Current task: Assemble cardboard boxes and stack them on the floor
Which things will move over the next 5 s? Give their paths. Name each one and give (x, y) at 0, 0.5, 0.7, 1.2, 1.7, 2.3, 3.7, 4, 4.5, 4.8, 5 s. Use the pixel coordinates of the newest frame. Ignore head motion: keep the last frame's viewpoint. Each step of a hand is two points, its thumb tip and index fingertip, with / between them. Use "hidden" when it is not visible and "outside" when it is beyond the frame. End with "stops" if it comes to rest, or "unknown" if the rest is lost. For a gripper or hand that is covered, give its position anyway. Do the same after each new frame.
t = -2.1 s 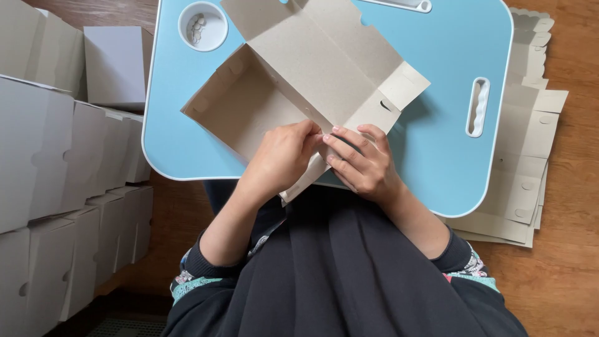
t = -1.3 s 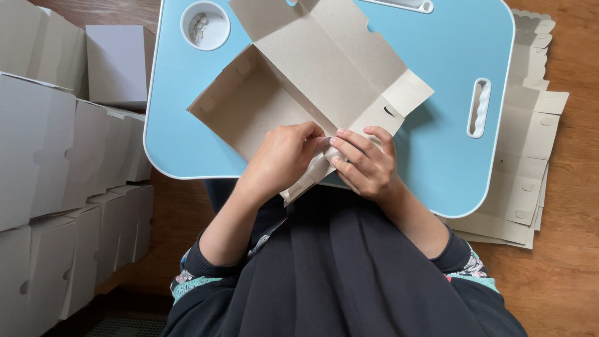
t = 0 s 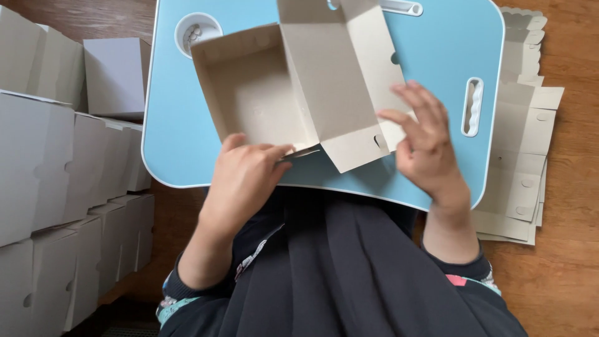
white cardboard box with hinged lid: (298, 84) (301, 84) (309, 88) (303, 86) (303, 85) (309, 86) (312, 87) (311, 86) (314, 87) (319, 85) (329, 83)
left hand: (287, 166)/(288, 151) (281, 149)/(289, 131) (289, 152)/(289, 150) (301, 155)/(301, 145) (254, 156)/(255, 160) (268, 174)/(262, 146) (254, 161)/(243, 166) (254, 163)/(247, 164) (307, 165)/(298, 142) (358, 163)/(366, 161) (366, 164)/(373, 164)
right hand: (414, 138)/(380, 111) (416, 156)/(401, 118) (421, 156)/(401, 122) (302, 147)/(302, 146) (311, 140)/(307, 143) (314, 143)/(304, 147) (316, 145)/(309, 148) (315, 145)/(310, 146) (447, 133)/(416, 103) (421, 140)/(411, 131) (404, 136)/(415, 126)

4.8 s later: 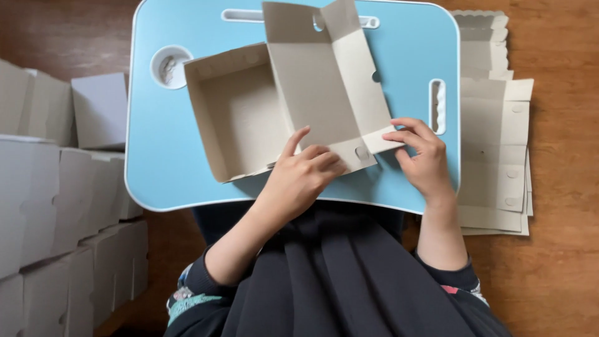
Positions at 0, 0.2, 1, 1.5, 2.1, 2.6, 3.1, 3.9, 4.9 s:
white cardboard box with hinged lid: (288, 101) (295, 99) (278, 104) (272, 108) (266, 111) (261, 112) (264, 116) (258, 120) (302, 102)
left hand: (335, 171)/(341, 168) (340, 171)/(347, 171) (345, 145)/(358, 136) (339, 153)/(356, 148) (341, 151)/(349, 148) (341, 149)/(347, 146) (343, 153)/(347, 150) (340, 159)/(341, 156) (280, 172)/(294, 190)
right hand: (395, 144)/(384, 136) (376, 141)/(385, 131) (351, 161)/(356, 164) (347, 158)/(353, 165) (346, 157)/(351, 167) (343, 161)/(348, 168) (342, 162)/(348, 169) (339, 158)/(343, 163) (442, 115)/(457, 77)

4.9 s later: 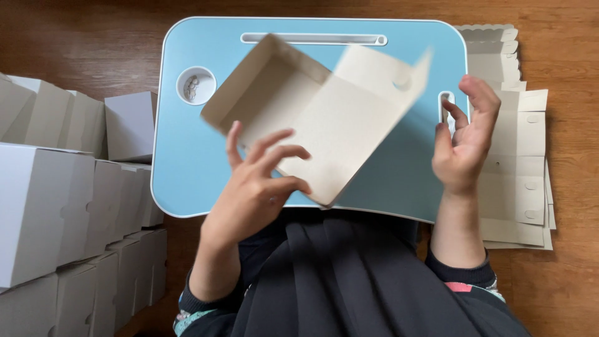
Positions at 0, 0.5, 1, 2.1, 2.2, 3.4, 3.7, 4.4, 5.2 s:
white cardboard box with hinged lid: (314, 112) (303, 104) (280, 105) (276, 110) (271, 110) (276, 89) (283, 85) (300, 81) (323, 104)
left hand: (293, 178)/(306, 196) (214, 169)/(197, 138) (298, 178)/(292, 183) (302, 195)/(289, 181) (295, 193)/(285, 181) (294, 159)/(193, 135) (304, 150)/(195, 111) (278, 111)/(190, 58) (270, 139)/(252, 88)
right hand: (450, 123)/(462, 87) (367, 165)/(378, 164) (335, 168)/(341, 167) (296, 183)/(296, 175) (294, 185)/(290, 182) (276, 156)/(262, 149) (306, 131)/(291, 111) (369, 31)/(379, 0) (376, 74)/(363, 75)

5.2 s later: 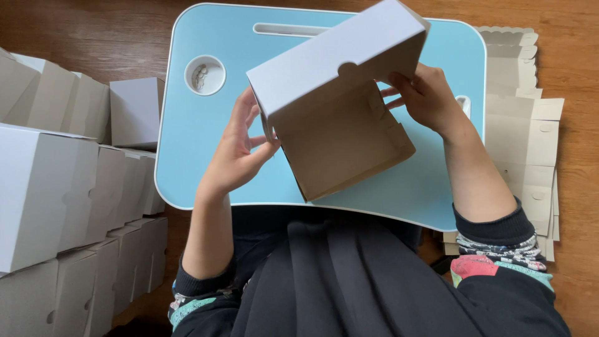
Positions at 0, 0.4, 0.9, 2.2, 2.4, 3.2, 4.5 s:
white cardboard box with hinged lid: (337, 103) (352, 140) (344, 143) (353, 133) (352, 133) (364, 131) (381, 125)
left hand: (280, 137)/(265, 83) (281, 160)/(298, 127) (276, 177)/(272, 122) (319, 177)/(329, 147) (320, 177)/(329, 148) (324, 176)/(336, 139) (376, 188)/(366, 137)
right hand: (392, 75)/(378, 75) (390, 115)/(387, 85) (418, 141)/(420, 99) (383, 173)/(409, 167) (382, 172)/(406, 167) (391, 172)/(415, 154) (405, 162)/(422, 130)

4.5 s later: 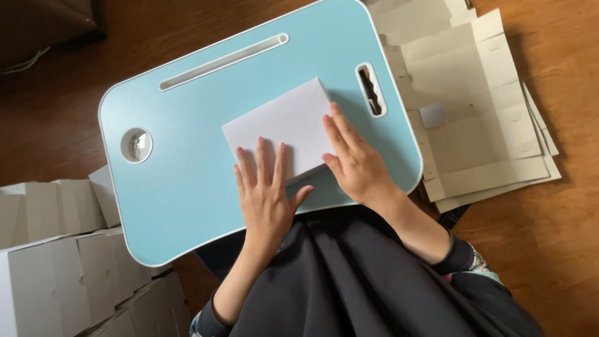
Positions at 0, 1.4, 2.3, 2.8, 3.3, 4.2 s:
white cardboard box with hinged lid: (281, 133) (222, 178) (205, 176) (169, 177) (118, 184) (88, 190)
left hand: (314, 186)/(281, 146) (210, 200)/(174, 178) (203, 200)/(172, 182) (181, 204)/(169, 186) (155, 211)/(129, 202) (116, 204)/(76, 209)
right hand: (324, 154)/(325, 120) (281, 168)/(278, 116) (282, 165)/(275, 141) (235, 192)/(241, 183) (199, 172)/(198, 160) (93, 158)/(94, 157)

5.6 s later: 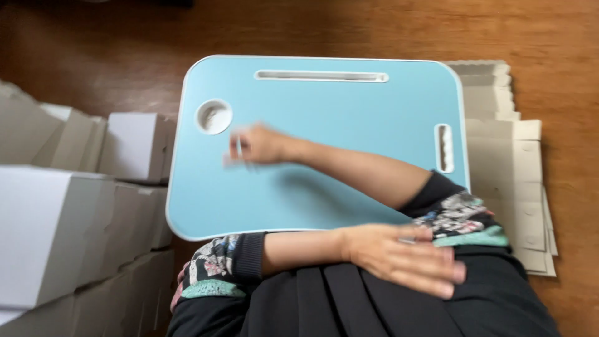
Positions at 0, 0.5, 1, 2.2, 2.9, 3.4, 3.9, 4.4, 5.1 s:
flat die-cut cardboard box blank: (501, 178) (501, 178) (501, 178) (580, 132) (570, 132) outside outside outside outside
left hand: (425, 277)/(452, 291) (437, 325)/outside (473, 188)/(487, 186) (465, 185)/(476, 180) (428, 188)/(429, 184) (550, 135)/(488, 93) (492, 94)/(466, 104) (517, 93)/(483, 94) (558, 67)/(543, 77)
right hand: (226, 161)/(237, 156) (263, 231)/(243, 231) (476, 171)/(480, 165) (449, 171)/(448, 167) (462, 171)/(464, 180) (518, 164)/(521, 178) (521, 157)/(537, 154) (503, 149)/(511, 129) (597, 216)/outside

